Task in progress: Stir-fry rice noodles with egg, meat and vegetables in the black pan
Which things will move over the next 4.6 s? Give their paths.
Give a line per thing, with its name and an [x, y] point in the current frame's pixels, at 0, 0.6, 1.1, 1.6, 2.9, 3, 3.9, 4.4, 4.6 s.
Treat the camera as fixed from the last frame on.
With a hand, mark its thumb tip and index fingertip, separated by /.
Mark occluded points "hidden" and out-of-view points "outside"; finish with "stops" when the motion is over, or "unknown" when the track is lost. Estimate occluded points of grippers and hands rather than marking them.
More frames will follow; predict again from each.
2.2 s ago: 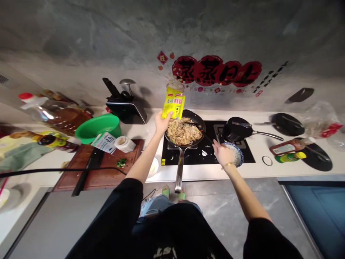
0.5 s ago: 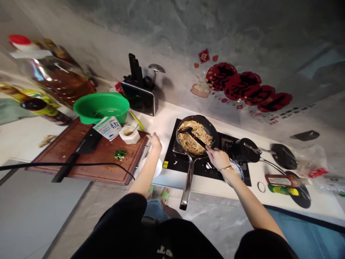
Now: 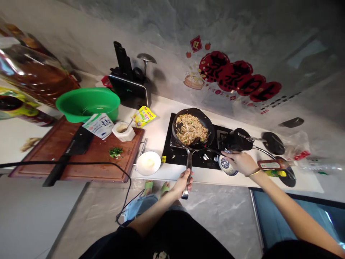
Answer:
black spatula: [212, 150] [227, 130] [219, 135] [202, 131] [210, 128] [207, 127] [213, 133] [216, 135] [232, 138]
right hand: [226, 156]/[222, 151] [242, 131]/[237, 128] [229, 142]/[226, 138] [214, 141]/[211, 137] [215, 135]/[214, 131] [216, 134]/[213, 133] [222, 145]/[220, 139] [230, 141]/[225, 135] [245, 140]/[239, 137]

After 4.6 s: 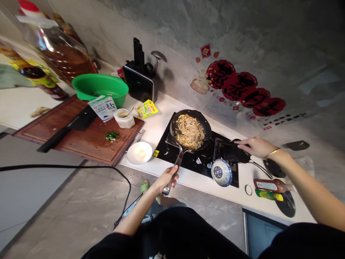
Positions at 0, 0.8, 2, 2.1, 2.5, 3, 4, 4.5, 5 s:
black spatula: [226, 143] [202, 132] [194, 149] [194, 151] [134, 144] [130, 147] [141, 162] [196, 156] [199, 156]
chopped green scallions: [112, 136] [112, 136] [112, 136] [112, 136] [112, 136] [113, 137] [117, 132] [182, 135] [178, 136]
left hand: [179, 165]/[180, 171] [179, 164]/[180, 170] [114, 132]/[109, 131] [105, 130]/[104, 130] [93, 128]/[102, 125] [109, 132]/[115, 129] [98, 119]/[106, 115] [188, 121]/[197, 119] [178, 117]/[182, 113]
right hand: [238, 147]/[233, 144] [212, 142]/[211, 138] unknown

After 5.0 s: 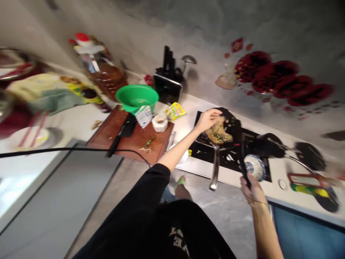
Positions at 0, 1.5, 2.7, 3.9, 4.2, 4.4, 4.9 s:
black spatula: [240, 155] [151, 175] [246, 139] [249, 142] [253, 149] [240, 135] [267, 141]
chopped green scallions: [218, 137] [146, 147] hidden hidden hidden hidden hidden
left hand: [216, 119]/[219, 114] [134, 137]/[140, 138] [221, 167]/[219, 170] stops
right hand: [248, 172]/[238, 168] [156, 193]/[153, 194] [253, 149]/[250, 142] [265, 147]/[257, 141] [271, 154]/[262, 149] [254, 149]/[250, 142] [281, 145]/[273, 140]

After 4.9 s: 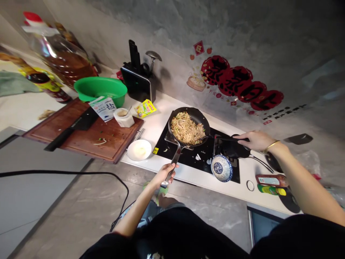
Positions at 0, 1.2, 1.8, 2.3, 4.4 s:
black spatula: [224, 138] [199, 128] [199, 145] stops
black dish rack drawer: hidden hidden hidden [179, 185] [175, 211]
left hand: [176, 163]/[178, 166] [175, 163]/[178, 166] [174, 161]/[178, 166] [163, 186]/[166, 189] [176, 193]/[177, 187]
right hand: [235, 142]/[230, 137] [210, 138]/[208, 132] [206, 153]/[205, 155] unknown

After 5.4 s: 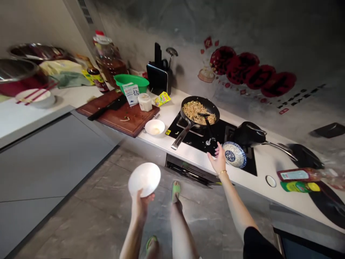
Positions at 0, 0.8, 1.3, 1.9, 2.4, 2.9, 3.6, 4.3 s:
black spatula: [209, 127] [230, 106] [219, 105] [215, 100] [228, 108] [216, 122] [240, 100] [239, 96]
white serving bowl: [144, 180] [160, 103] [163, 98] [169, 98] [168, 99] [168, 96] [186, 93] [203, 91]
stir-fried rice noodles: [198, 112] [198, 112] [199, 104] [197, 97] [196, 99] [197, 101] [204, 101] [204, 101]
left hand: [145, 187]/[145, 180] [151, 101]/[150, 101] [154, 94]/[153, 95] [160, 96]/[158, 98] [160, 95]/[159, 98] [161, 91]/[159, 94] unknown
right hand: [208, 156]/[215, 145] [239, 98]/[236, 100] [228, 91]/[224, 95] [215, 95]/[212, 97] [239, 97]/[237, 101] [228, 114]/[225, 117] [266, 95]/[260, 96] [262, 87]/[256, 89]

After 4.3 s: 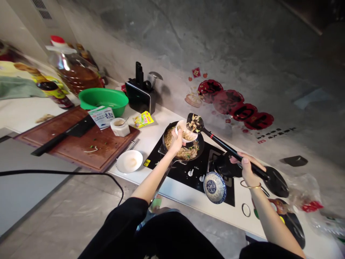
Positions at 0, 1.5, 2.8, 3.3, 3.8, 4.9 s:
black spatula: [222, 145] [206, 146] [218, 141] [203, 139] [204, 149] [219, 147]
white serving bowl: [187, 131] hidden [180, 135] [163, 134] [156, 134] [176, 138]
stir-fried rice noodles: [184, 149] [183, 144] [186, 150] [183, 147] [178, 143] [176, 141]
right hand: [244, 158]/[239, 153] [220, 153]/[217, 152] [246, 161]/[240, 155] [211, 137]/[209, 137] [220, 150]/[217, 150] [248, 163]/[241, 160]

